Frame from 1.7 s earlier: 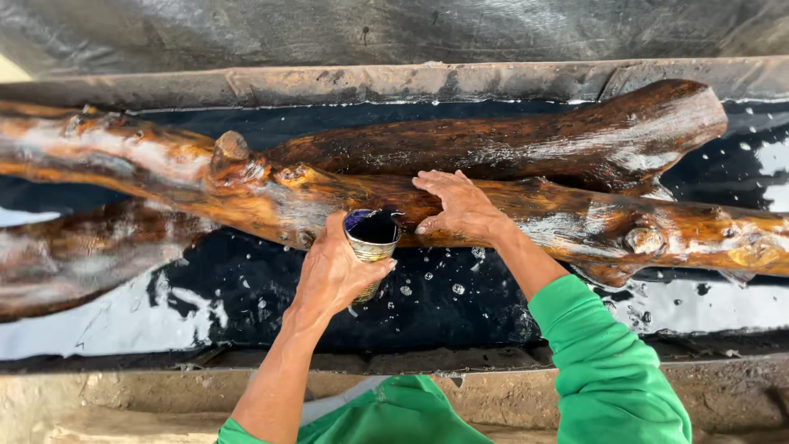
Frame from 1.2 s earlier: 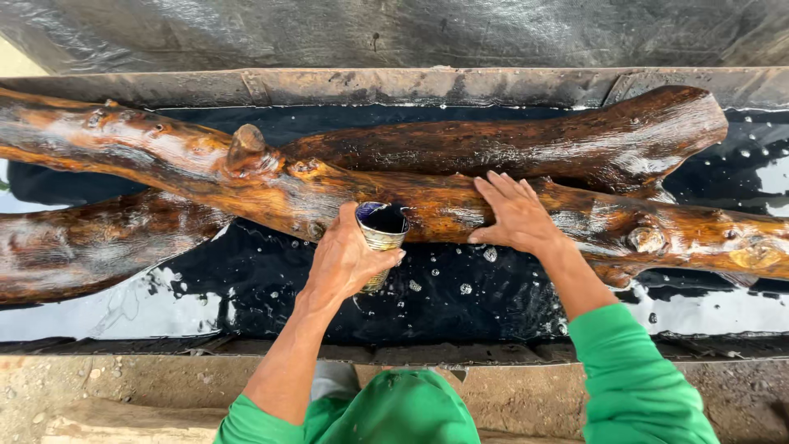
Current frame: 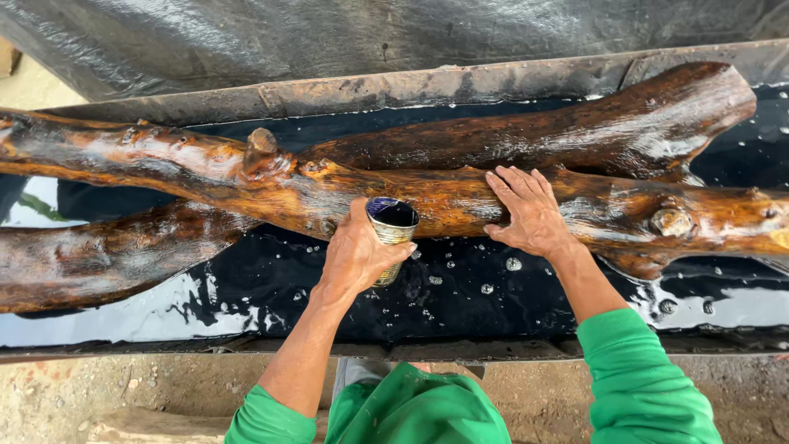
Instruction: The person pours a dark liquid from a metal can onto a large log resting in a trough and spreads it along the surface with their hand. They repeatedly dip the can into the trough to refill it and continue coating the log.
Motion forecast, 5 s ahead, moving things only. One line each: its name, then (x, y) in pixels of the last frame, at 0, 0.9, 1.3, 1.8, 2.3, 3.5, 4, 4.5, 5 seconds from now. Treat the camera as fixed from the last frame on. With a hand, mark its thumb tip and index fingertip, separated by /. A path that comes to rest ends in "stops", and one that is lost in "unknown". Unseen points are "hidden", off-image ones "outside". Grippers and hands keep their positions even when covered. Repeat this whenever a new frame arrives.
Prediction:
ribbed metal can: (391, 232) (394, 232) (395, 232) (394, 231) (433, 244) (456, 246) (445, 263) (459, 247) (454, 260)
left hand: (412, 249)/(368, 202) (414, 249)/(370, 200) (415, 249)/(375, 203) (415, 248)/(376, 203) (447, 271)/(414, 211) (466, 278)/(439, 214) (458, 292)/(427, 225) (469, 279)/(442, 214) (465, 290)/(435, 225)

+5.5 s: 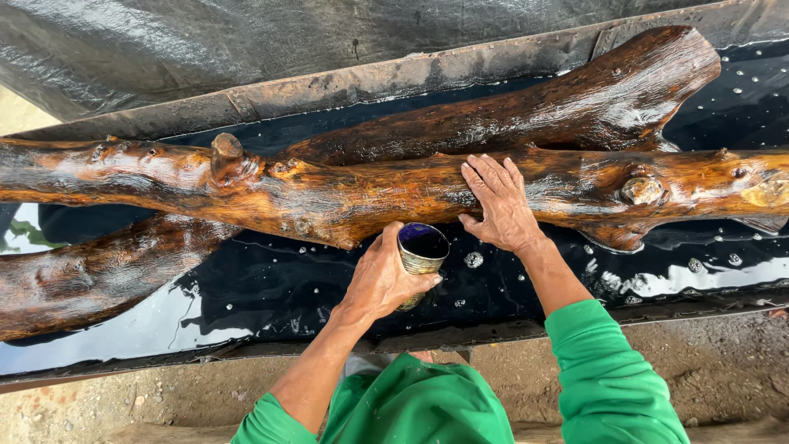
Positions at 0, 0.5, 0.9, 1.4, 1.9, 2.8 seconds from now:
ribbed metal can: (420, 254) (430, 245) (441, 228) (383, 249) (325, 221) (324, 196)
left hand: (436, 283)/(402, 225) (444, 276)/(408, 213) (449, 263)/(421, 197) (401, 276)/(360, 219) (342, 244)/(293, 189) (356, 213)/(340, 182)
right hand: (459, 219)/(461, 162) (459, 217)/(463, 163) (464, 218)/(462, 160) (456, 213)/(464, 161) (436, 217)/(457, 155) (368, 230)/(371, 156)

